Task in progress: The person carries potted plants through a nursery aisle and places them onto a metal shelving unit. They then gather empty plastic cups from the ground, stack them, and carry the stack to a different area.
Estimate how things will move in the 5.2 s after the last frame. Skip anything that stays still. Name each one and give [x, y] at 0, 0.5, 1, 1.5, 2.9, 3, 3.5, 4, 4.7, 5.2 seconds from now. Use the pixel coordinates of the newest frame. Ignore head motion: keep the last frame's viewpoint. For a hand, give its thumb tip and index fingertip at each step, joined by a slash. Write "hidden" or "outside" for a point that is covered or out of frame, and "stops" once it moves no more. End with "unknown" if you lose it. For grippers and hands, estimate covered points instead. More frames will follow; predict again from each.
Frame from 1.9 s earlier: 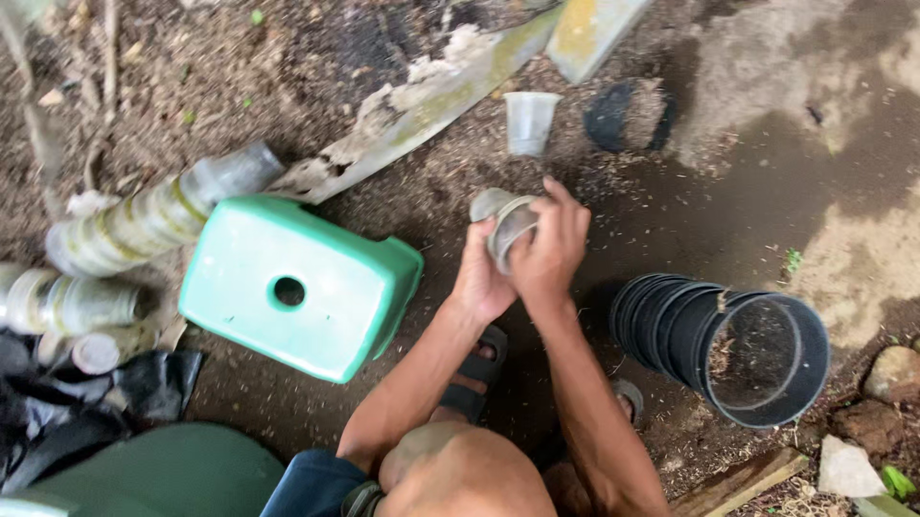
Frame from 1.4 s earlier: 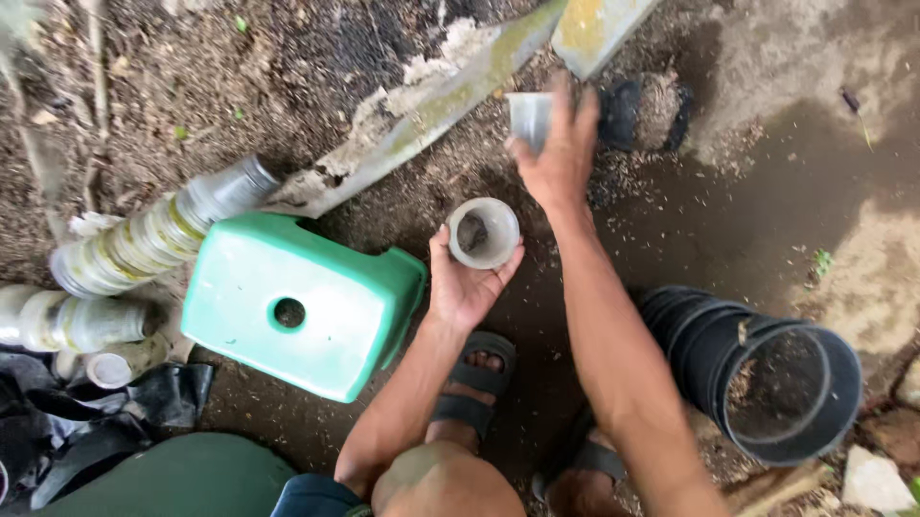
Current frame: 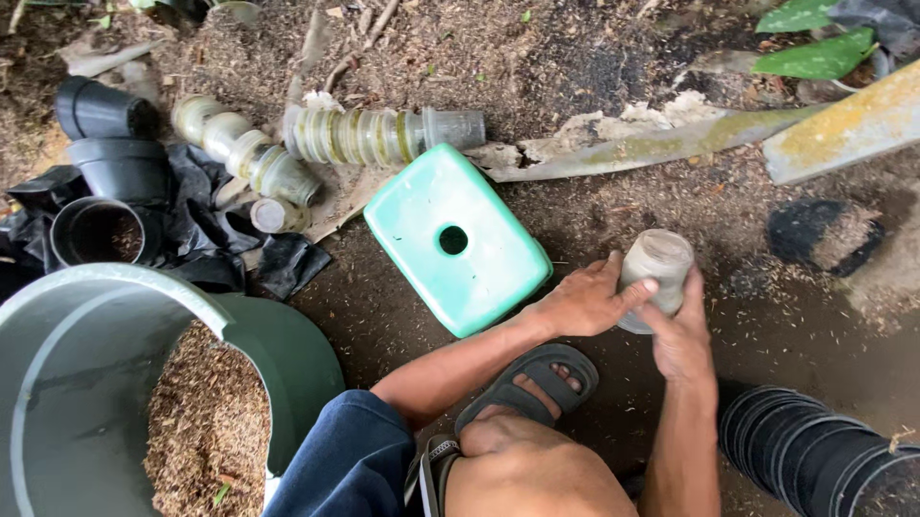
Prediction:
short stack of translucent plastic cups: [655, 276] [686, 310] [650, 221] [645, 188] [651, 241] [650, 241] [656, 255] [661, 255] [661, 247] hidden
long stack of algae-stained plastic cups: [382, 136] [382, 136] [468, 130] [559, 155] [733, 222] [731, 224] [718, 267] [721, 268] [765, 239] [794, 240]
medium stack of dirty plastic cups: [244, 148] [244, 148] [244, 148] [244, 148] [244, 148] [244, 148] [244, 148] [309, 189] [305, 168] [305, 106]
left hand: [651, 286]/[614, 245] [336, 102]/[277, 73] [393, 122]/[349, 103] [451, 137]/[415, 104] [299, 69]/[237, 47] [285, 107]/[188, 89] [236, 125]/[147, 103] [304, 209]/[272, 125] [327, 232]/[322, 165] [307, 159]/[224, 58]
right hand: [646, 300]/[669, 260] [734, 328]/[680, 286] [665, 224]/[641, 208] [642, 177]/[637, 193] [669, 251]/[767, 237] [672, 252]/[765, 236] [685, 283]/[729, 269] [679, 285]/[731, 272] [667, 253]/[758, 254] [659, 249]/[768, 243]

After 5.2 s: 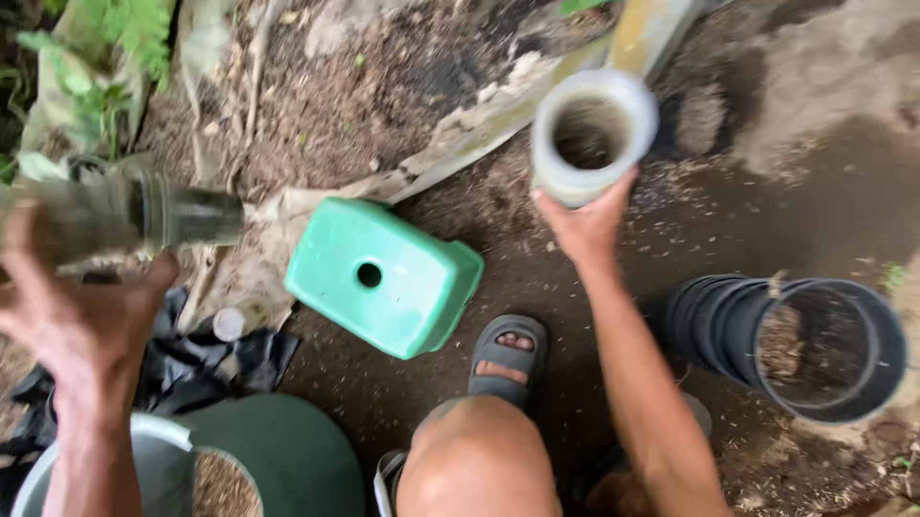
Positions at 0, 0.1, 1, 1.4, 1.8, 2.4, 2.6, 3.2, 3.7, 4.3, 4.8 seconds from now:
long stack of algae-stained plastic cups: [591, 139] [579, 141] [578, 141] [569, 156] [560, 170] [495, 193] [498, 226] [601, 370] hidden hidden hidden
medium stack of dirty plastic cups: [122, 215] [132, 195] [503, 81] [556, 94] [530, 65] [363, 197] [366, 313] hidden hidden hidden hidden
left hand: [182, 254]/[57, 208] [191, 243]/[37, 197] [512, 181]/[571, 144] [529, 169]/[615, 164] [553, 139]/[542, 114] [313, 214]/[285, 126] [278, 272]/[255, 200] unknown
right hand: [540, 194]/[623, 147] [536, 193]/[617, 145] [517, 188]/[604, 135] [515, 187]/[581, 138] [561, 192]/[592, 152] [573, 175]/[565, 195] [590, 168]/[585, 182] [761, 260]/[752, 247] unknown

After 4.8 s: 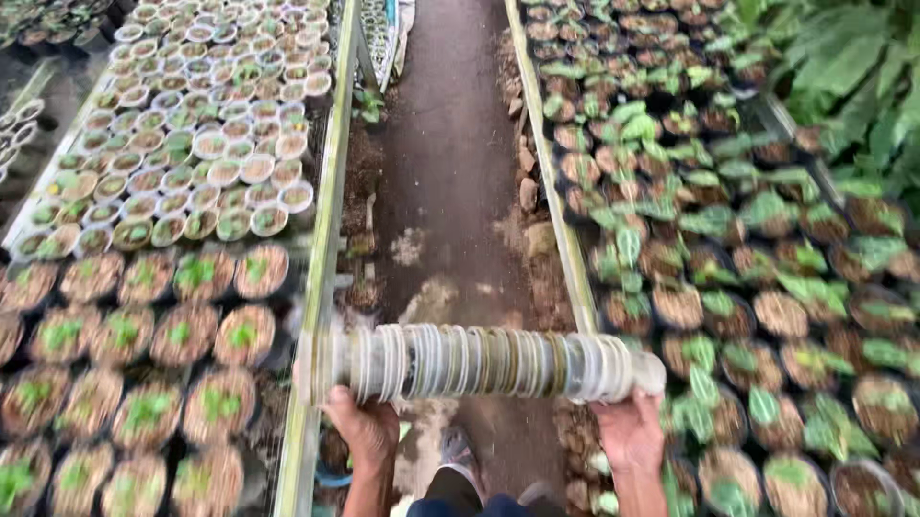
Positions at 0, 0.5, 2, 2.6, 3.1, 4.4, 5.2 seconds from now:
short stack of translucent plastic cups: [627, 371] [603, 139] outside outside outside outside outside
long stack of algae-stained plastic cups: [510, 363] [509, 151] outside outside outside outside outside
medium stack of dirty plastic cups: [367, 363] [400, 144] outside outside outside outside outside
left hand: [343, 391]/[322, 358] [384, 150]/[386, 151] outside outside outside outside outside
right hand: [643, 389]/[645, 358] [613, 170]/[629, 155] outside outside outside outside outside

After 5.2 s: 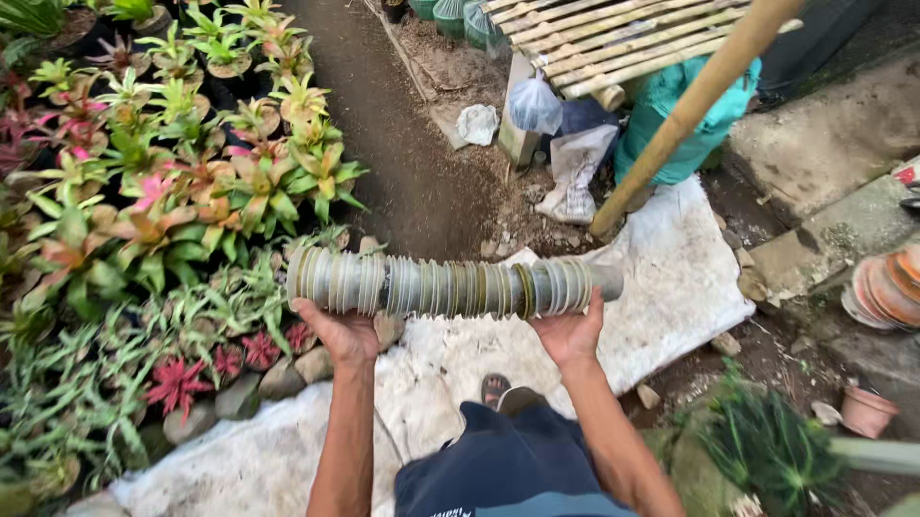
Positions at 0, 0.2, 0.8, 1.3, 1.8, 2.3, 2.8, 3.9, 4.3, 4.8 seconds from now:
short stack of translucent plastic cups: [579, 284] [548, 174] [498, 6] outside outside outside outside outside outside outside
long stack of algae-stained plastic cups: [467, 289] [450, 195] [427, 26] outside outside outside outside outside outside outside
medium stack of dirty plastic cups: [338, 280] [341, 194] [342, 18] outside outside outside outside outside outside outside
left hand: [291, 304]/[316, 265] [306, 210]/[328, 187] [312, 22]/[330, 27] outside outside outside outside outside outside outside
right hand: [599, 283]/[558, 265] [567, 176]/[536, 174] [512, 12]/[498, 24] outside outside outside outside outside outside outside

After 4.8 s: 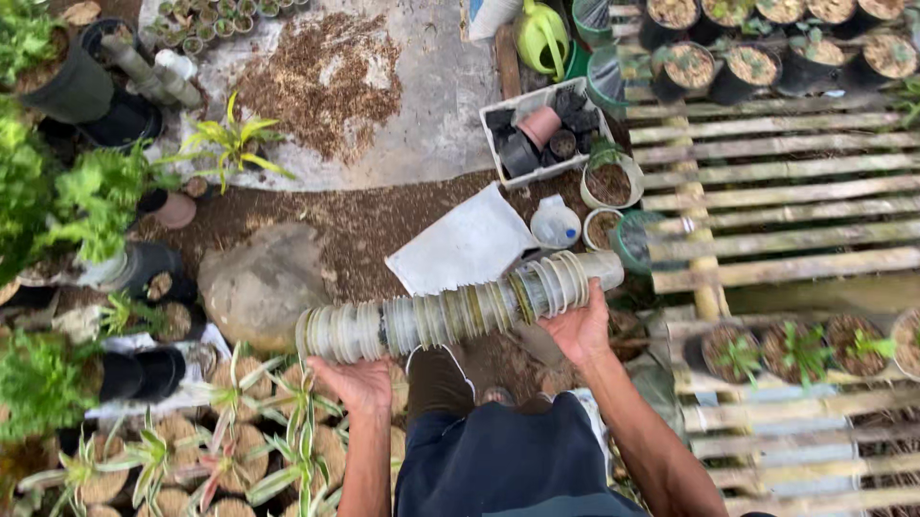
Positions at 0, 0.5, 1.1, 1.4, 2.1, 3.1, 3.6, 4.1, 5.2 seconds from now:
short stack of translucent plastic cups: [578, 279] [530, 75] outside outside outside outside outside outside outside
long stack of algae-stained plastic cups: [463, 312] [428, 85] outside outside outside outside outside outside outside
medium stack of dirty plastic cups: [342, 333] [326, 65] outside outside outside outside outside outside outside
left hand: [305, 360]/[331, 321] [288, 69]/[319, 75] outside outside outside outside outside outside outside
right hand: [597, 279]/[561, 266] [549, 76]/[525, 75] outside outside outside outside outside outside outside

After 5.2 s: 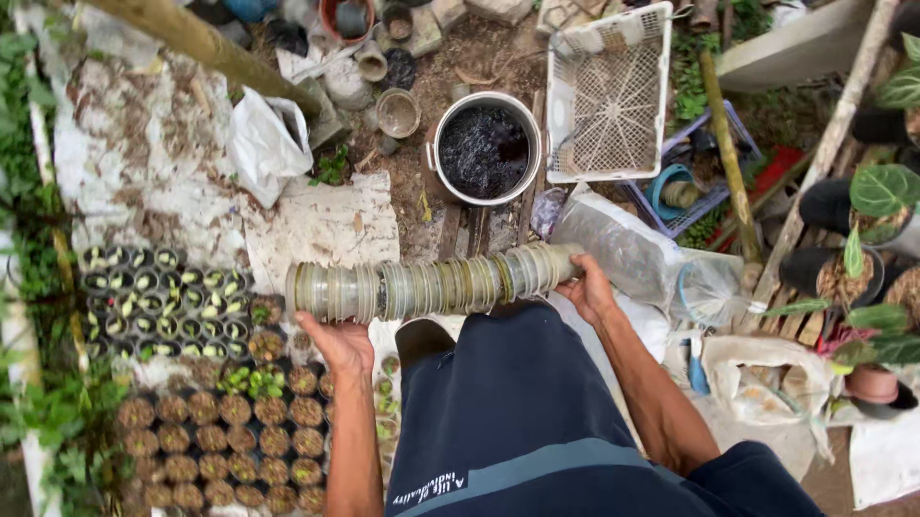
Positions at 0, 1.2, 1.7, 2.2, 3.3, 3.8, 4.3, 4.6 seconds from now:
short stack of translucent plastic cups: [546, 266] [262, 205] [134, 119] [31, 37] hidden hidden hidden hidden
long stack of algae-stained plastic cups: [448, 284] [197, 282] [98, 186] outside outside outside hidden hidden
medium stack of dirty plastic cups: [333, 292] [63, 377] outside outside outside outside outside outside
left hand: [297, 314]/[312, 282] outside/[42, 385] outside outside outside outside outside outside
right hand: [575, 256]/[562, 252] [305, 185]/[310, 184] [211, 100]/[222, 113] [161, 48]/[168, 60] [155, 9]/[159, 24] outside [124, 108]/[135, 121] [90, 106]/[105, 124]

